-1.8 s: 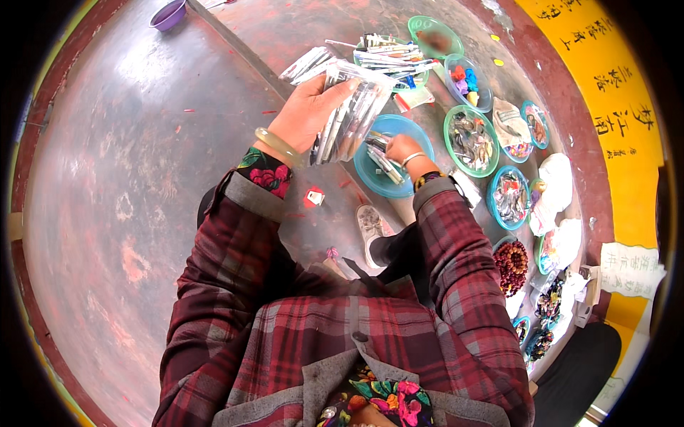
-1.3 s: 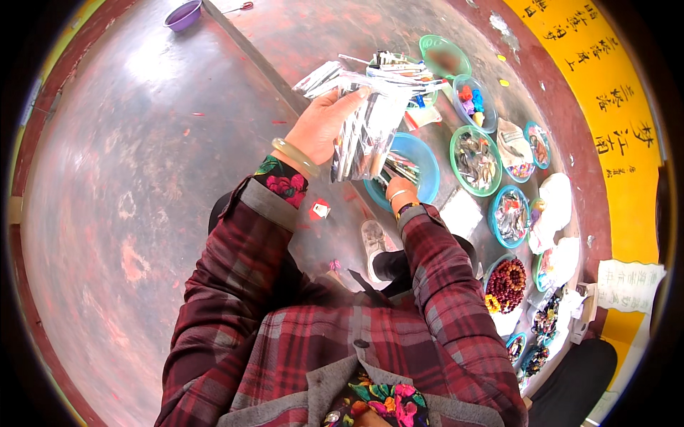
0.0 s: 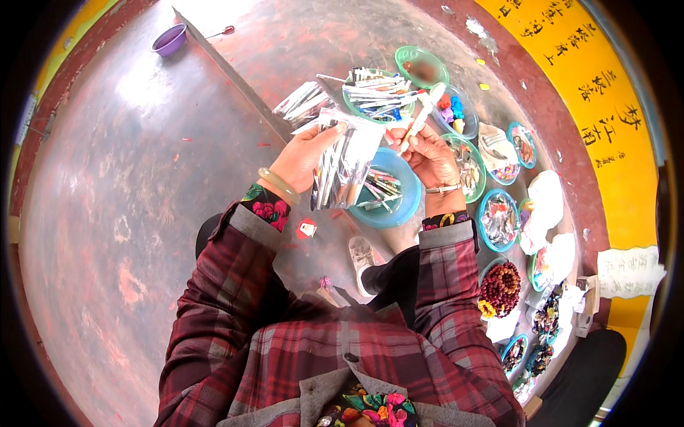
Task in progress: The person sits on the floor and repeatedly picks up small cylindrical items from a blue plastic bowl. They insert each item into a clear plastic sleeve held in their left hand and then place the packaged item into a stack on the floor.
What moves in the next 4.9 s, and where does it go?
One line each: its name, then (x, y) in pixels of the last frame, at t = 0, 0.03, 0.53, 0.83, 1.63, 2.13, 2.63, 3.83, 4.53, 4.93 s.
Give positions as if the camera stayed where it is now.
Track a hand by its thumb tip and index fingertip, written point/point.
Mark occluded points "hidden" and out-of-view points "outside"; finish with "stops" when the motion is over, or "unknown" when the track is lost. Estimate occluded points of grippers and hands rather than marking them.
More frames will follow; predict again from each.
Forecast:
clear zip bag of pens: (346, 160) (346, 162) (353, 174) (355, 179) (354, 186) (354, 187) (353, 180) (346, 162) (367, 133) (362, 137)
white pen: (421, 118) (423, 121) (435, 122) (420, 128) (392, 143) (388, 146) (366, 157) hidden hidden hidden
left hand: (338, 127)/(349, 127) (339, 128)/(350, 129) (353, 147)/(364, 149) (356, 156)/(369, 154) (358, 158)/(370, 161) (360, 158)/(371, 165) (357, 148)/(370, 149) (339, 123)/(363, 124) (362, 158)/(368, 137) (358, 161)/(367, 148)
right hand: (414, 137)/(409, 126) (412, 136)/(408, 127) (444, 117)/(435, 107) (429, 120)/(455, 99) (408, 124)/(417, 108) (403, 128)/(410, 113) (380, 139)/(387, 125) (376, 145)/(383, 108) (367, 159)/(367, 132) (366, 164)/(362, 141)

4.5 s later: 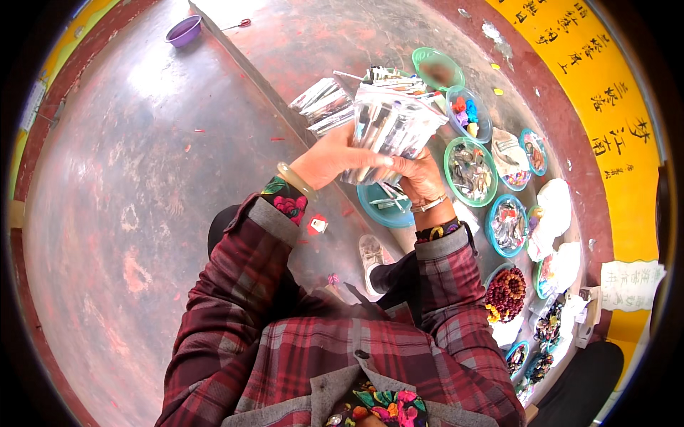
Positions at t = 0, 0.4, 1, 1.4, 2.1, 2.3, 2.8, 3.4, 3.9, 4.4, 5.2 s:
clear zip bag of pens: (389, 132) (384, 136) (363, 123) (361, 124) (366, 127) (375, 144) (395, 177) (392, 180) (390, 171) (385, 164) (361, 127)
white pen with black markings: hidden hidden hidden hidden (449, 152) (459, 145) (463, 136) (439, 144) (407, 165) hidden hidden
left hand: (384, 157)/(390, 136) (379, 160)/(388, 147) (365, 135)/(377, 128) (364, 136)/(375, 131) (364, 136)/(375, 124) (372, 154)/(385, 143) (389, 189)/(399, 180) (387, 180)/(395, 178) (387, 162)/(397, 164) (381, 157)/(393, 157) (350, 116)/(364, 112)
right hand: (387, 158)/(388, 132) (387, 163)/(383, 140) (384, 195)/(381, 193) (379, 199)/(378, 199) (469, 132)/(470, 119) (489, 132)/(492, 119) (499, 128)/(504, 118) (458, 129)/(463, 115) (429, 136)/(432, 129) (438, 127)/(412, 131) (395, 170)/(395, 163)

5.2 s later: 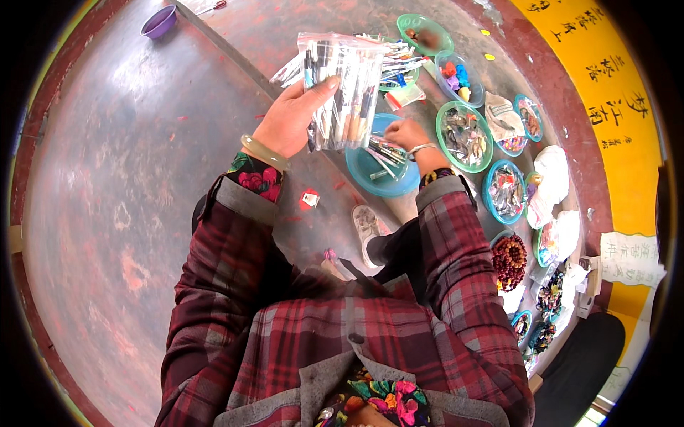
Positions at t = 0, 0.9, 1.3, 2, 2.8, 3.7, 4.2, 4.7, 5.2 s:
clear zip bag of pens: (343, 92) (342, 89) (345, 91) (347, 97) (367, 124) (379, 150) (375, 147) (371, 142) (369, 131)
white pen: hidden (389, 153) (428, 111) (432, 98) (462, 98) (432, 97) (395, 116) (377, 131) hidden
left hand: (330, 80)/(345, 76) (332, 80)/(348, 75) (333, 81)/(349, 76) (332, 84)/(349, 83) (352, 105)/(369, 108) (366, 150)/(382, 137) (372, 125)/(384, 137) (371, 119)/(382, 130) (359, 129)/(365, 112)
right hand: (386, 137)/(385, 130) (402, 148)/(404, 147) (464, 97)/(459, 97) (433, 98)/(427, 90) (483, 88)/(491, 77) (448, 85)/(458, 70) (406, 97)/(414, 78) (396, 97)/(397, 90) (413, 86)/(405, 80)

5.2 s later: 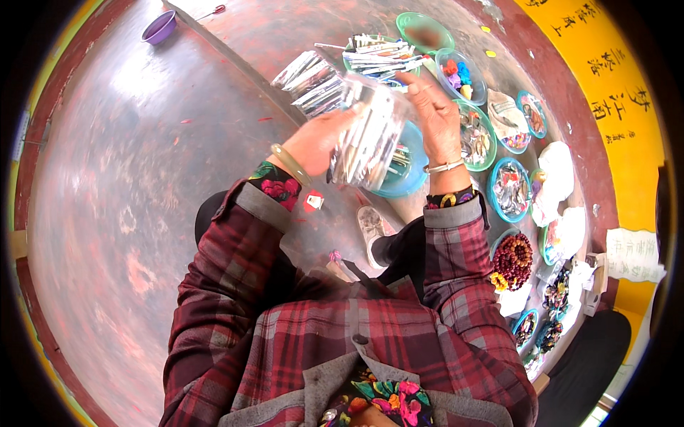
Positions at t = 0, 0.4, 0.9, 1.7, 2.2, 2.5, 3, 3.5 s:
clear zip bag of pens: (369, 132) (320, 85) (311, 85) (313, 85) (347, 109) (372, 134) (380, 150) (379, 153)
white pen with red mark: hidden hidden hidden (385, 123) (440, 95) (464, 94) (447, 87) (417, 95)
left hand: (359, 131)/(365, 113) (295, 69)/(320, 62) (292, 70)/(309, 62) (305, 71)/(318, 64) (345, 107)/(356, 96) (369, 136)/(380, 123) (378, 158)/(391, 145) (379, 161)/(389, 148)
right hand: (412, 86)/(404, 80) (406, 111)/(405, 108) (386, 164)/(385, 161) (385, 125)/(381, 121) (445, 92)/(455, 62) (474, 88)/(490, 62) (467, 76)/(484, 62) (433, 80)/(450, 57)

